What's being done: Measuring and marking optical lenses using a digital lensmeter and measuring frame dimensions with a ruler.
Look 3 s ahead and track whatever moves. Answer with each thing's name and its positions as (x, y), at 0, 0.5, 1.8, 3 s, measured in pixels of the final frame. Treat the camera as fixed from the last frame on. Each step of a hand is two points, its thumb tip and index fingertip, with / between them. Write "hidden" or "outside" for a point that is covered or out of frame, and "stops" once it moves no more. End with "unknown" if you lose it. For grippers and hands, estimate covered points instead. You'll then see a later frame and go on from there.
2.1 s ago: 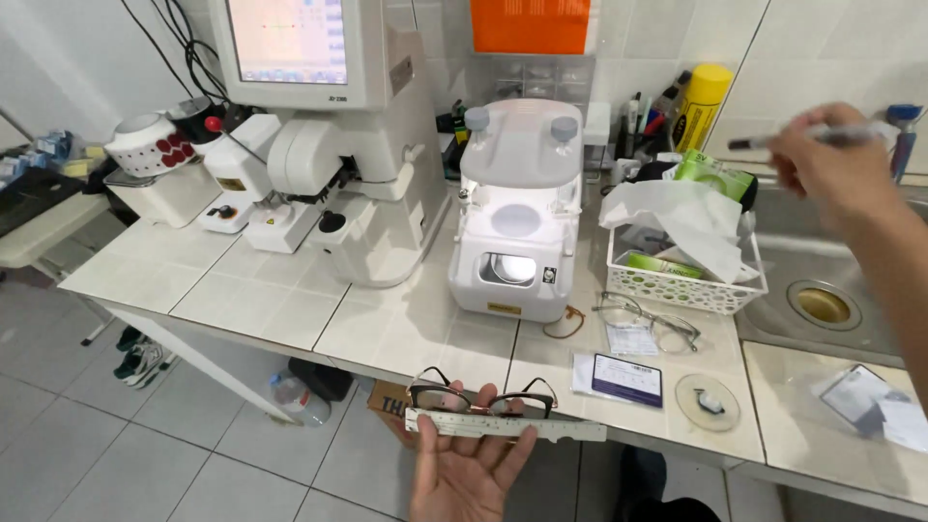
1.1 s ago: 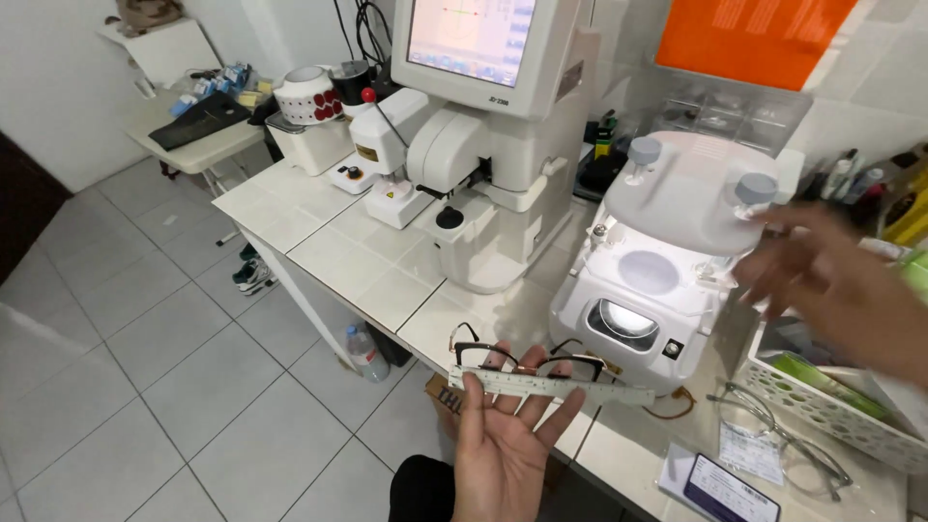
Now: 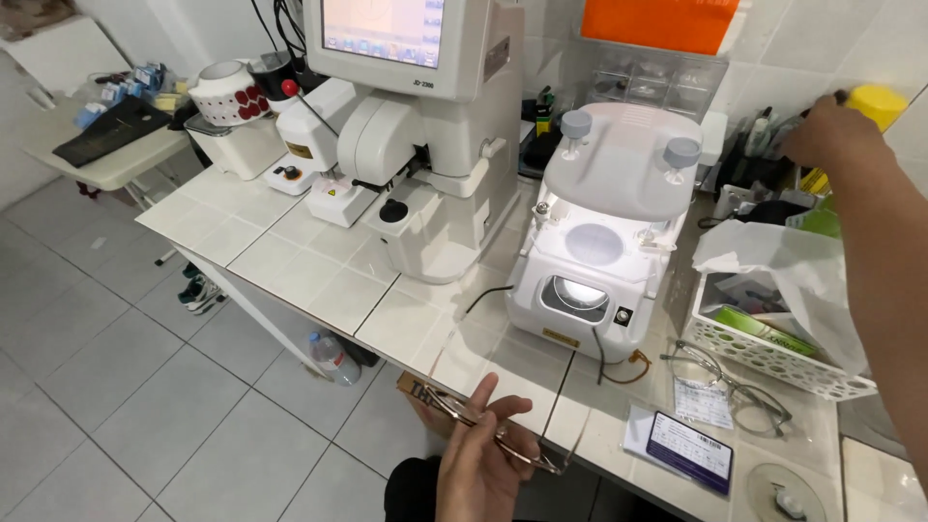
black and gold eyeglasses: (493, 431) outside outside outside
left hand: (487, 416)/(494, 378) (653, 519)/outside outside outside
right hand: (796, 143)/(830, 107) (694, 495)/(663, 463) outside outside

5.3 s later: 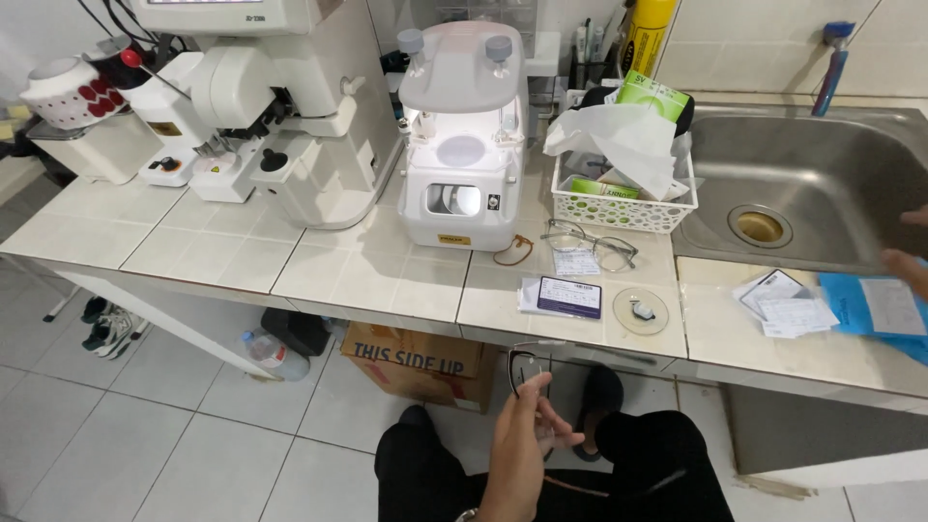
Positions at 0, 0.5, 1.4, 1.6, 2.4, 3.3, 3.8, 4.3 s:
black and gold eyeglasses: (534, 406) (576, 454) (587, 442) (586, 441) (588, 435) (579, 391) (584, 370) (581, 375)
left hand: (527, 380)/(549, 373) (559, 432)/(571, 408) (558, 455)/(575, 447) (536, 447)/(571, 441) (529, 431)/(562, 436) (520, 383)/(547, 393) (522, 357)/(547, 372) (523, 365)/(545, 380)
right hand: (866, 261)/(872, 232) (671, 479)/(662, 412) (658, 446)/(658, 468) (647, 447)/(637, 453) (650, 445)/(637, 447) unknown

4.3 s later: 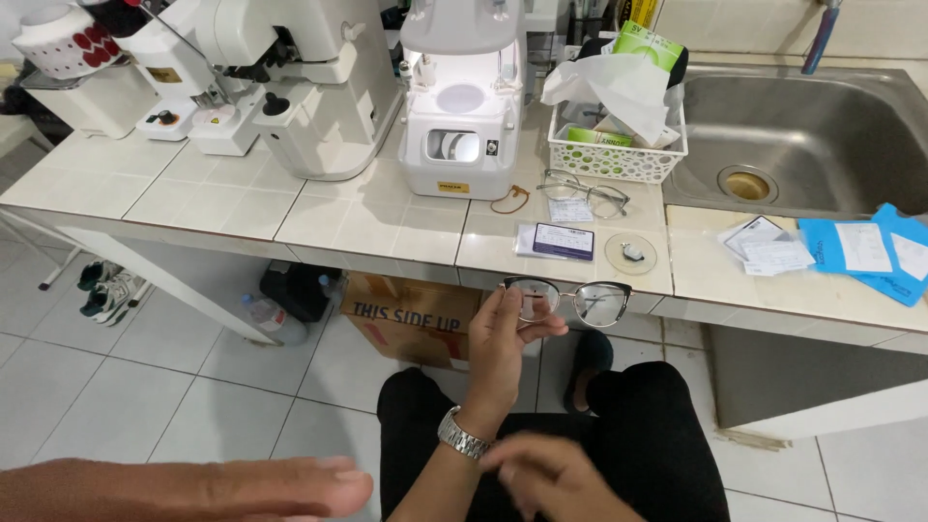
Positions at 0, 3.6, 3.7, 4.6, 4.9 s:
black and gold eyeglasses: (567, 299) (567, 277) (565, 278) (564, 285) (552, 305)
left hand: (513, 290)/(534, 306) (510, 267)/(533, 277) (514, 269)/(537, 277) (513, 277)/(534, 286) (495, 301)/(519, 306)

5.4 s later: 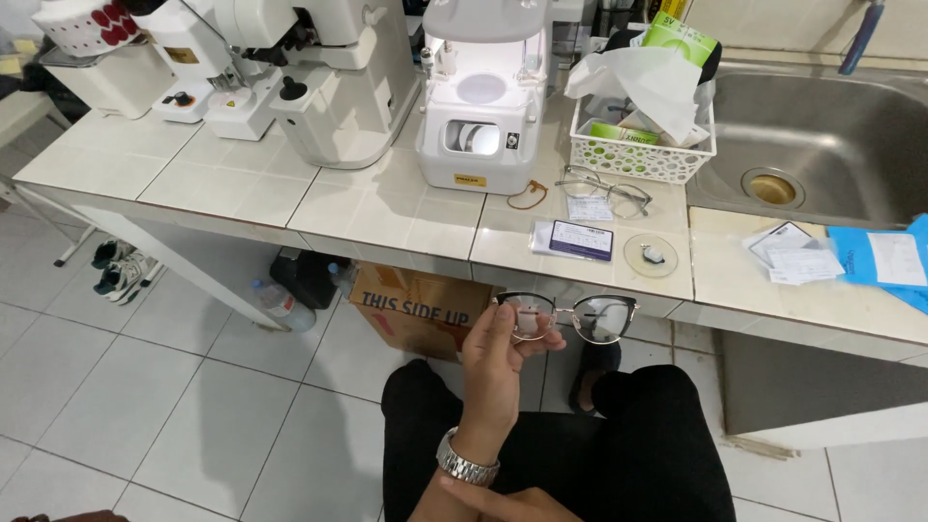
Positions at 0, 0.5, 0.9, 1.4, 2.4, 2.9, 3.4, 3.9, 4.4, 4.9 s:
black and gold eyeglasses: (566, 315) (566, 315) (565, 308) (592, 259) (535, 268) (560, 274) (588, 285) (574, 288) (575, 277) (542, 298)
left hand: (505, 310)/(532, 313) (507, 311)/(536, 316) (506, 305)/(535, 312) (538, 252)/(561, 247) (504, 236)/(512, 221) (561, 252)/(571, 242) (585, 252)/(582, 254) (587, 260)/(577, 263) (571, 258)/(567, 259) (547, 251)/(547, 281)
right hand: outside/(448, 473) outside/(453, 476) (503, 496)/(471, 458) (629, 289)/(614, 256) (584, 293)/(569, 234) (572, 261)/(565, 256) (601, 265)/(586, 255) (596, 269)/(580, 252) (584, 271)/(562, 246) (528, 330)/(522, 304)

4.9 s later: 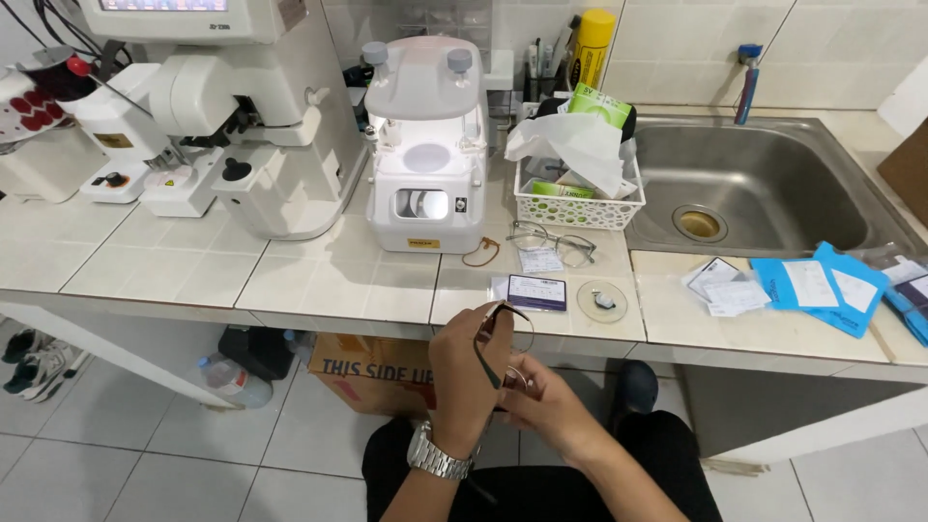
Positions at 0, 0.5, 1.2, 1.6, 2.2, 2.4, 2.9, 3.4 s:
black and gold eyeglasses: (505, 355) (513, 365) (522, 374) (609, 372) (681, 391) (684, 348) (774, 310) (740, 301)
left hand: (504, 313)/(507, 342) (515, 381)/(508, 387) (532, 386)/(528, 397) (606, 373)/(588, 381) (705, 412)/(684, 420) (712, 348)/(704, 366) (800, 328)/(769, 307) (741, 324)/(705, 268)
right hand: (494, 389)/(487, 362) (520, 388)/(511, 381) (567, 385)/(534, 375) (651, 387)/(641, 349) (749, 408)/(715, 382) (761, 375)/(738, 353) (802, 295)/(792, 301) (817, 277)/(831, 265)

